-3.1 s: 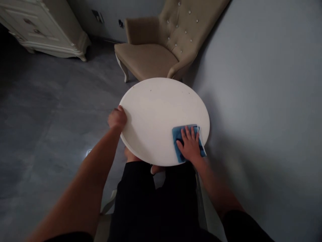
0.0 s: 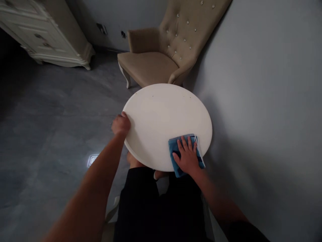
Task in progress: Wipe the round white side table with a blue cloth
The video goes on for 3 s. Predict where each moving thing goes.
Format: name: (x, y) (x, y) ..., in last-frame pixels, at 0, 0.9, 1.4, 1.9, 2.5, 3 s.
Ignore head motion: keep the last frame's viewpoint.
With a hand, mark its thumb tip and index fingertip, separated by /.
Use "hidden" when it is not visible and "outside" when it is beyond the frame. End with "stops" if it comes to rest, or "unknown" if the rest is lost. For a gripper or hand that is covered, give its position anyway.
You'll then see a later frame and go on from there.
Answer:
blue cloth: (186, 154) (183, 110) (182, 150) (184, 96) (184, 142) (182, 124)
right hand: (173, 153)/(175, 137) (173, 106)/(178, 99) (169, 150)/(170, 136) (176, 91)/(181, 86) (172, 140)/(175, 126) (172, 121)/(175, 111)

